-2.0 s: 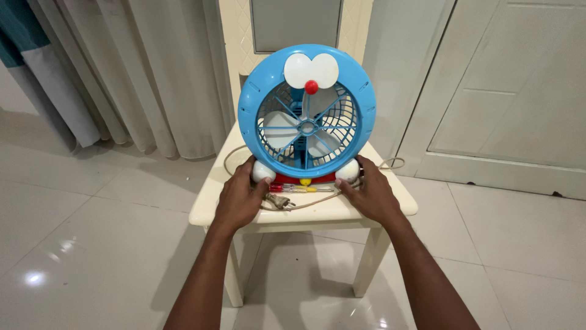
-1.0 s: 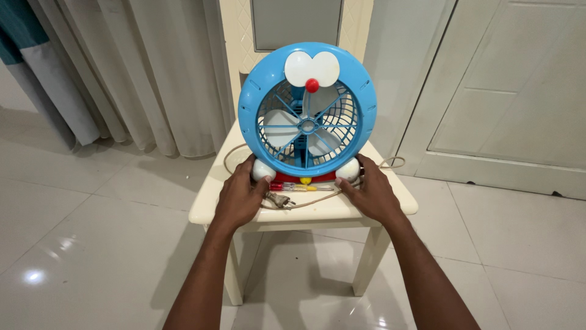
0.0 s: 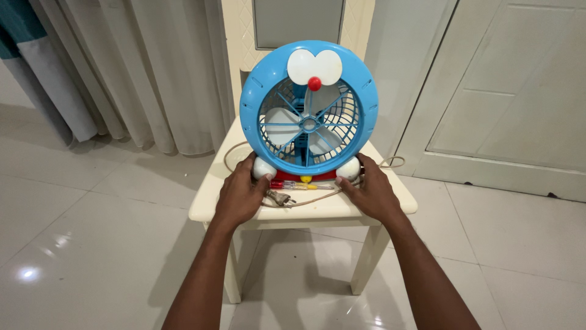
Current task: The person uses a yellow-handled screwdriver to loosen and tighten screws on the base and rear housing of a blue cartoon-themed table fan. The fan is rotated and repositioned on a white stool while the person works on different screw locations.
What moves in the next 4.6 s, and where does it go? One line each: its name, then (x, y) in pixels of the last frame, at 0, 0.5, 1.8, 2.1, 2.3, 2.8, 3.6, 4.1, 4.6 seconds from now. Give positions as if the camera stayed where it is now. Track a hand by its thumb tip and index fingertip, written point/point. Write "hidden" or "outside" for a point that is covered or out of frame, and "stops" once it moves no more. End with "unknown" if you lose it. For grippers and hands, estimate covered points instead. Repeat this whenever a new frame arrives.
yellow-handled screwdriver: (303, 186) (303, 186) (303, 186) (303, 186) (303, 186) (306, 186) (286, 166) (246, 172) (257, 165)
left hand: (269, 176)/(255, 151) (269, 176)/(256, 151) (256, 165)/(247, 150) (274, 185)/(279, 174) (286, 185)/(289, 179) (284, 183)/(289, 181) (277, 182)/(276, 164) (257, 168)/(251, 165) (272, 167)/(260, 148)
right hand: (337, 180)/(357, 156) (337, 180)/(358, 156) (338, 177)/(358, 155) (352, 162)/(365, 151) (353, 162)/(366, 152) (353, 162)/(365, 151) (354, 161)/(365, 152) (334, 182)/(358, 152) (342, 174)/(358, 150)

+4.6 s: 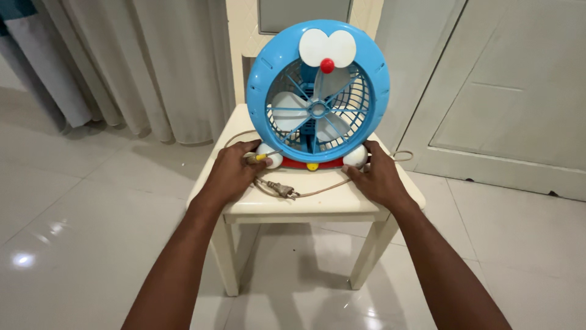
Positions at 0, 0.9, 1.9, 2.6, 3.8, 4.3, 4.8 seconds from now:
yellow-handled screwdriver: (256, 158) (240, 151) (240, 180) (246, 152) (265, 163) (264, 163) (268, 168)
left hand: (272, 160)/(260, 140) (257, 148)/(255, 142) (242, 190)/(243, 177) (250, 158)/(248, 153) (283, 170)/(266, 143) (283, 169)/(267, 146) (283, 176)/(264, 154)

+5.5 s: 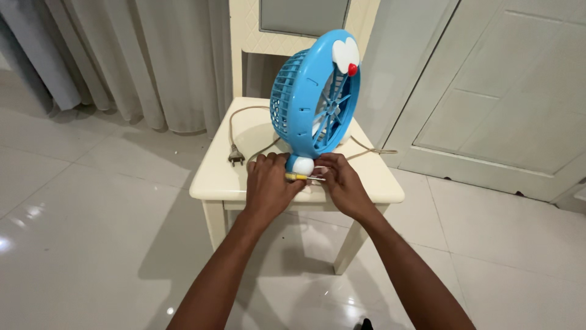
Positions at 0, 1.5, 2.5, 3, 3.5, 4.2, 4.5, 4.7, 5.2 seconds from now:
yellow-handled screwdriver: (294, 176) (287, 163) (312, 177) (312, 180) (324, 180) (335, 172) (339, 167) stops
left hand: (306, 183)/(289, 161) (280, 178)/(284, 158) (308, 187)/(306, 173) (311, 186)/(307, 175) (325, 188)/(318, 179) (325, 187)/(329, 174) (326, 187)/(333, 170) (325, 189)/(334, 172) (328, 185)/(334, 176)
right hand: (323, 169)/(320, 157) (338, 167)/(345, 141) (339, 158)/(341, 145) (342, 157)/(339, 154) (346, 155)/(338, 150) stops

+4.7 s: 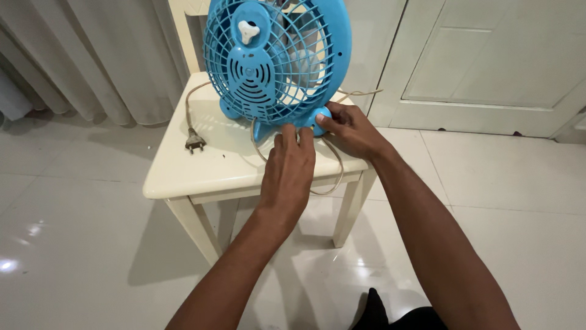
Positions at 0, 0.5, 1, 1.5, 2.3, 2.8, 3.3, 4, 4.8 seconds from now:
left hand: (297, 160)/(304, 138) (299, 155)/(305, 142) (312, 141)/(294, 142) (297, 157)/(303, 135) (297, 160)/(305, 137) (303, 144)/(294, 142) (297, 159)/(301, 136) (296, 162)/(303, 136) (306, 139)/(294, 142)

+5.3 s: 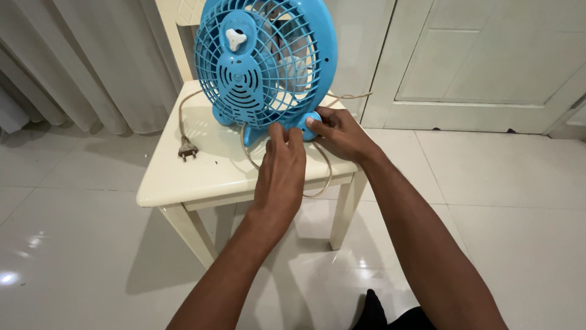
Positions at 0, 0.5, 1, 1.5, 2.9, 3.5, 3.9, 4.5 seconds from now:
left hand: (289, 158)/(294, 140) (300, 145)/(287, 147) (287, 162)/(293, 142) (300, 146)/(287, 149) (288, 161)/(287, 139) (302, 143)/(283, 150) (293, 158)/(289, 145) (301, 156)/(286, 144)

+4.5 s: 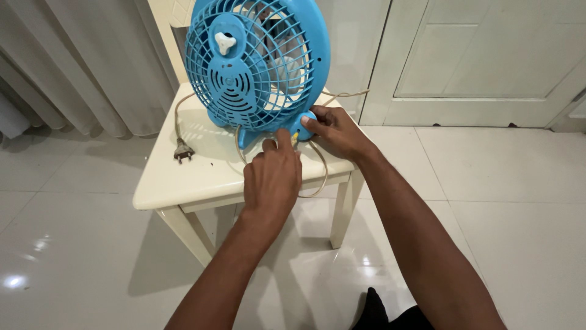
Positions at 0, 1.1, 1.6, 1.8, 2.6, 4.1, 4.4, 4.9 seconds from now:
left hand: (298, 155)/(282, 143) (287, 156)/(285, 141) (295, 148)/(282, 147) (296, 144)/(279, 155) (298, 148)/(279, 157) (290, 158)/(283, 143) (298, 147)/(282, 149) (296, 152)/(284, 149)

